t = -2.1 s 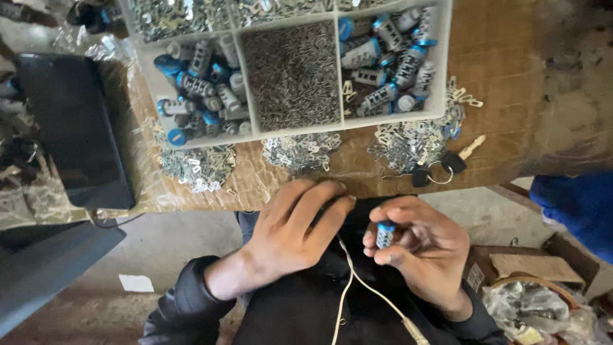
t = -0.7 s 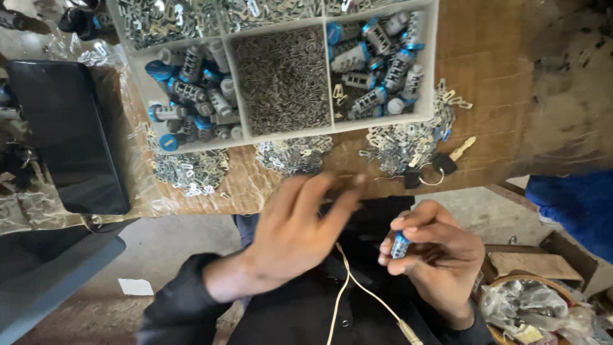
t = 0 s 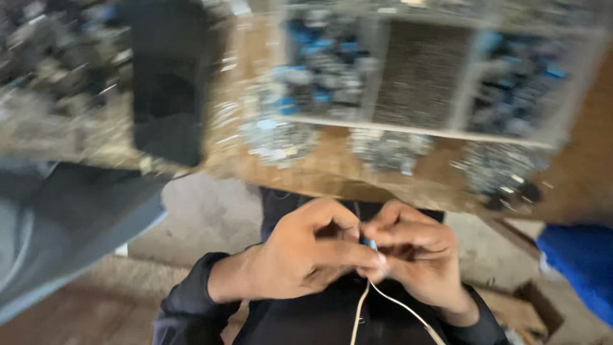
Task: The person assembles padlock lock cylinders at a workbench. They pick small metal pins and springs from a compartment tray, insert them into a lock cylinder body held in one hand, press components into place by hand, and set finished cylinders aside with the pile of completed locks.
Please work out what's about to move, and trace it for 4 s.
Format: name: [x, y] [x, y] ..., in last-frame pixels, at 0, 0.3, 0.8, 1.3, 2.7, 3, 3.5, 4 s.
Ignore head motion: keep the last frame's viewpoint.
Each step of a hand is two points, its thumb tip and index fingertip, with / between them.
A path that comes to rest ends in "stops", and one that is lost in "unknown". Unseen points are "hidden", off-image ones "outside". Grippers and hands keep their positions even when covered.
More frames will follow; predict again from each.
grey lock cylinder with blue cap: [371, 247] [371, 238] [402, 235] [388, 246] [372, 246] [411, 241] [411, 238] [396, 233]
left hand: [352, 261]/[370, 259] [299, 209]/[302, 187] [324, 221]/[333, 214] [370, 255]/[390, 253] [349, 259]/[375, 257] [358, 211]/[372, 184] [352, 222]/[363, 209] [374, 251]/[373, 242]
right hand: [369, 268]/[371, 238] [369, 254]/[371, 221] [393, 251]/[407, 216] [382, 267]/[387, 242] [370, 265]/[374, 234] [407, 261]/[417, 225] [410, 255]/[421, 224] [388, 249]/[403, 216]

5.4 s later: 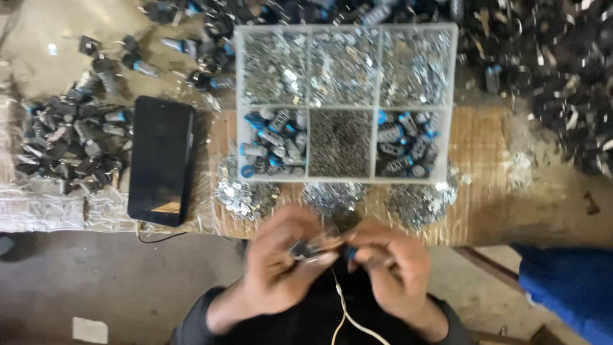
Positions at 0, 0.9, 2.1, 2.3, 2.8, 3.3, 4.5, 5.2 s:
grey lock cylinder with blue cap: [352, 254] [357, 277] hidden hidden hidden hidden hidden hidden
black-headed keys on a ring: [306, 251] [334, 296] hidden hidden hidden hidden hidden hidden
grey lock cylinder with blue cap: hidden hidden [379, 137] [380, 133] [374, 147] [370, 156] [368, 154] [373, 145]
left hand: [328, 262]/[312, 253] [343, 291]/[344, 291] [347, 152]/[344, 146] [346, 162]/[345, 139] [351, 162]/[354, 144] [356, 163]/[348, 155] [364, 162]/[353, 142] [347, 149]/[341, 135]
right hand: [365, 255]/[357, 243] [379, 280]/[373, 275] [382, 155]/[384, 126] [384, 157]/[387, 114] [376, 159]/[378, 130] [370, 166]/[377, 145] [368, 159]/[375, 140] [377, 155]/[384, 128]

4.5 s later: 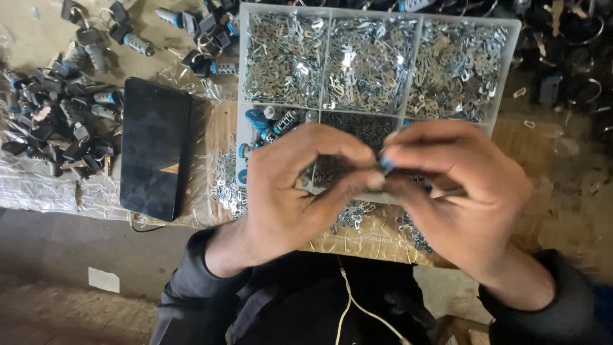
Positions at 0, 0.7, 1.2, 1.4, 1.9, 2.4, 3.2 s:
grey lock cylinder with blue cap: [385, 165] [392, 155] [392, 151] [403, 141] [391, 160] [403, 143] [389, 166]
left hand: [380, 177]/[369, 155] [361, 161]/[356, 146] [373, 155]/[368, 140] [357, 164]/[375, 140] [369, 163]/[352, 151] [359, 153]/[360, 143] [376, 175]/[371, 164]
right hand: [384, 169]/[395, 151] [394, 167]/[407, 138] [390, 157]/[401, 136] [399, 161]/[418, 127] [393, 174]/[408, 149] [396, 162]/[413, 126] [384, 172]/[398, 157]

